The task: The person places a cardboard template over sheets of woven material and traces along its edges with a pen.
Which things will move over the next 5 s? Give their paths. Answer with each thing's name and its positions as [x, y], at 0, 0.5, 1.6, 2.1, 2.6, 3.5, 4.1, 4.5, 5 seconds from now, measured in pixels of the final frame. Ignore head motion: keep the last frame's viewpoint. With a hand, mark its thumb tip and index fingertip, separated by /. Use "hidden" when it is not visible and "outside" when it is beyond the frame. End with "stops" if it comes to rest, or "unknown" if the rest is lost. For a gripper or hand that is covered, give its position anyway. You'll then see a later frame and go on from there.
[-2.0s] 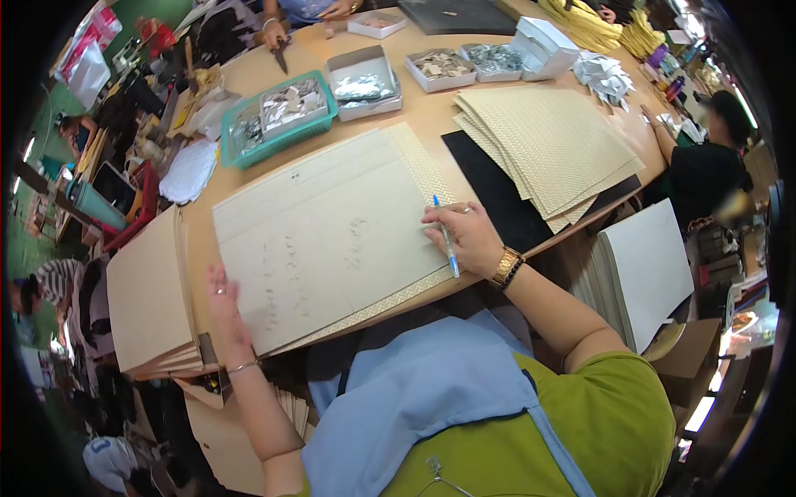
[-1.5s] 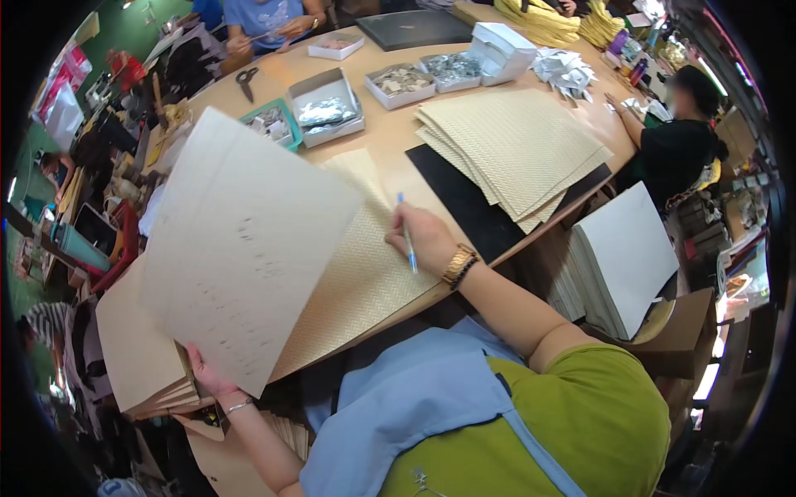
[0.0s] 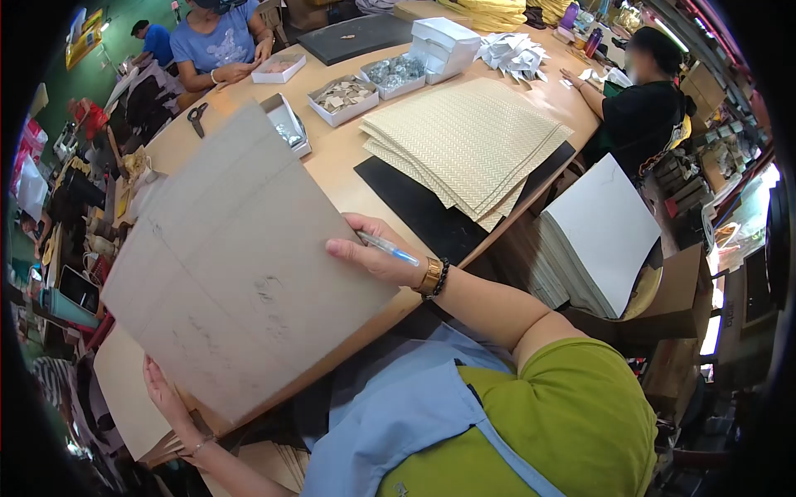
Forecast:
grey cardboard template: [243, 263] [260, 178] [325, 158] [277, 287] [278, 285] [270, 292] [287, 293] [285, 291] [296, 287]
blue ballpoint pen: [387, 248] [427, 211] [507, 159] [390, 231] [379, 229] [389, 232] [342, 195] stops
cream woven sheet: [128, 395] [129, 382] [290, 294] [296, 290] stops
left hand: [154, 365]/[148, 347] [163, 384]/[152, 384] [224, 293]/[208, 275] [210, 311]/[189, 299] [211, 311]/[190, 299] [206, 313]/[187, 302] [210, 310]/[192, 297] stops
right hand: [329, 247]/[318, 234] [372, 183]/[362, 165] [456, 135]/[442, 130] [359, 229]/[358, 203] [355, 234]/[353, 208] [359, 235]/[362, 211] [326, 216]/[327, 191] [325, 214]/[328, 189] [323, 211]/[324, 180]

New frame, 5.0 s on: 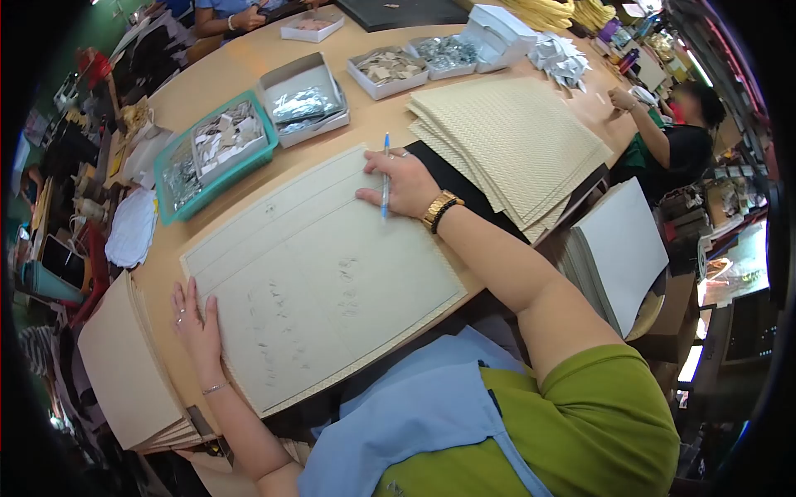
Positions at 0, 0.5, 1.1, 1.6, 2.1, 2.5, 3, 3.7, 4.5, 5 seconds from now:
right hand: [362, 196]/[367, 160] [364, 196]/[368, 158] [361, 196]/[367, 164] [361, 194]/[367, 167] [363, 193]/[362, 156] [361, 193]/[367, 170] [362, 194]/[366, 172] [361, 198]/[369, 173] [362, 194]/[369, 169] [360, 162]/[364, 154]

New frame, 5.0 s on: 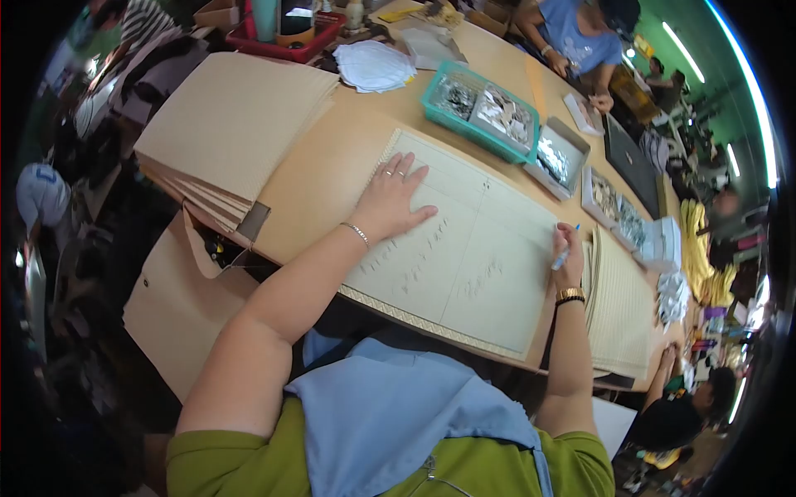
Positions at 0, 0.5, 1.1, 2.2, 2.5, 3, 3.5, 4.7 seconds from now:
blue ballpoint pen: [566, 248] [447, 128] [433, 125] [590, 241] [586, 232] [582, 232] [582, 232] [426, 287]
left hand: [430, 208]/[421, 166] [432, 211]/[421, 166] [429, 210]/[413, 168] [449, 218]/[452, 173] [535, 266]/[553, 229] [533, 275]/[545, 231] [533, 276]/[545, 232] [411, 237]/[428, 180]
right hand: [556, 231]/[557, 228] [422, 128]/[424, 128] [407, 131]/[412, 132] [574, 229]/[572, 228] [571, 224]/[569, 224] [565, 227]/[563, 227] [566, 226]/[564, 227] [402, 295]/[400, 286]

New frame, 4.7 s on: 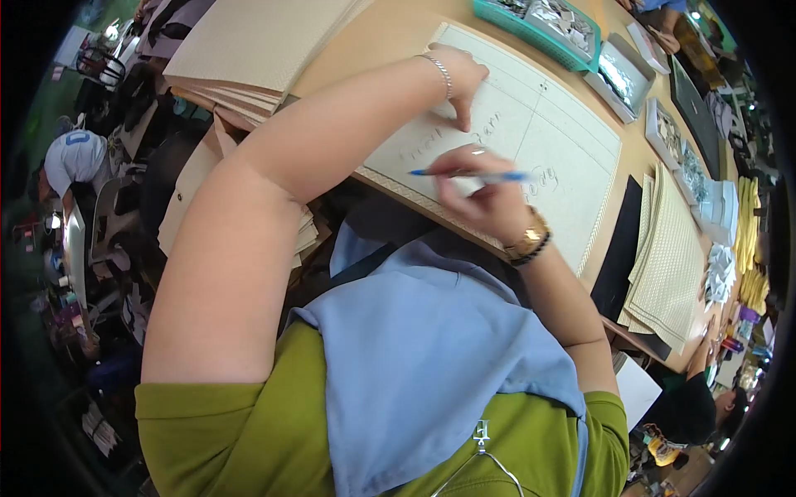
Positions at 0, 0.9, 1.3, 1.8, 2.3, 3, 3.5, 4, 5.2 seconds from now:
blue ballpoint pen: [470, 174] [469, 202] [592, 292] [596, 299] [586, 291] [541, 257] [566, 235] [538, 250] [530, 255]
right hand: [441, 182]/[439, 169] [446, 203]/[444, 198] [573, 282]/[577, 279] [576, 287]/[579, 285] [565, 281]/[569, 279] [508, 248]/[508, 244] [540, 223]/[540, 213] [505, 238]/[508, 238] [502, 244]/[506, 242]

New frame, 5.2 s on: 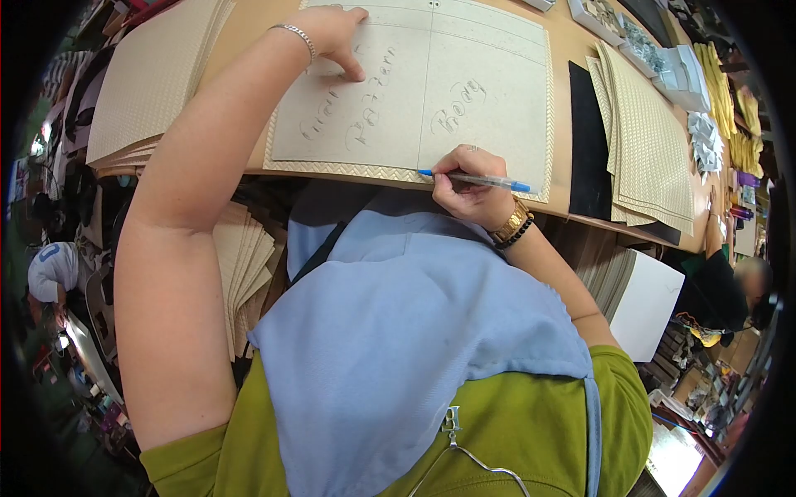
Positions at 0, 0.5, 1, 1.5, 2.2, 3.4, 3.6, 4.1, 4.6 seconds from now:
grey cardboard template: [420, 87] [420, 87] [420, 87] [418, 85] [363, 13] [369, 26] [383, 43] [396, 43] [484, 39]
blue ballpoint pen: [476, 180] [476, 181] [558, 150] [553, 160] [556, 142] [670, 189] [670, 185] [574, 144] [633, 194]
cream woven sheet: [420, 89] [420, 89] [420, 89] [420, 89] [449, 115] [650, 147] [652, 151] [656, 144] [656, 144]
left hand: [347, 77]/[359, 13] [349, 76]/[359, 12] [347, 81]/[315, 26] [313, 66]/[300, 28] [220, 51]/[249, 34] [231, 49]/[265, 31] [243, 49]/[270, 34] [243, 47]/[262, 28] [205, 52]/[175, 43]
right hand: [440, 179]/[443, 176] [439, 180]/[443, 178] [542, 137]/[548, 125] [534, 152]/[544, 137] [537, 136]/[555, 123] [656, 172]/[675, 180] [653, 169]/[676, 174] [550, 126]/[571, 99] [622, 136]/[609, 121]

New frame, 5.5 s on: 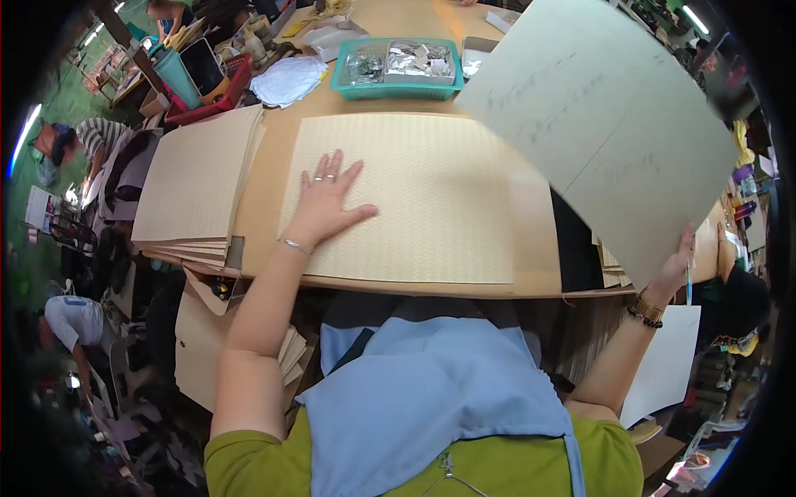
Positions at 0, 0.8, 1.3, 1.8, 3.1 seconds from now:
grey cardboard template: [609, 139] [426, 197] [427, 196] [435, 196] [432, 202]
blue ballpoint pen: [689, 280] [547, 224] [552, 197] [536, 169] [533, 170]
cream woven sheet: [404, 199] [426, 204] stops
left hand: [374, 214]/[358, 162] [345, 171]/[326, 145] stops
right hand: [691, 226]/[683, 209] [531, 204]/[543, 185] [531, 193]/[544, 179] [516, 172]/[527, 155] [513, 172]/[525, 153]

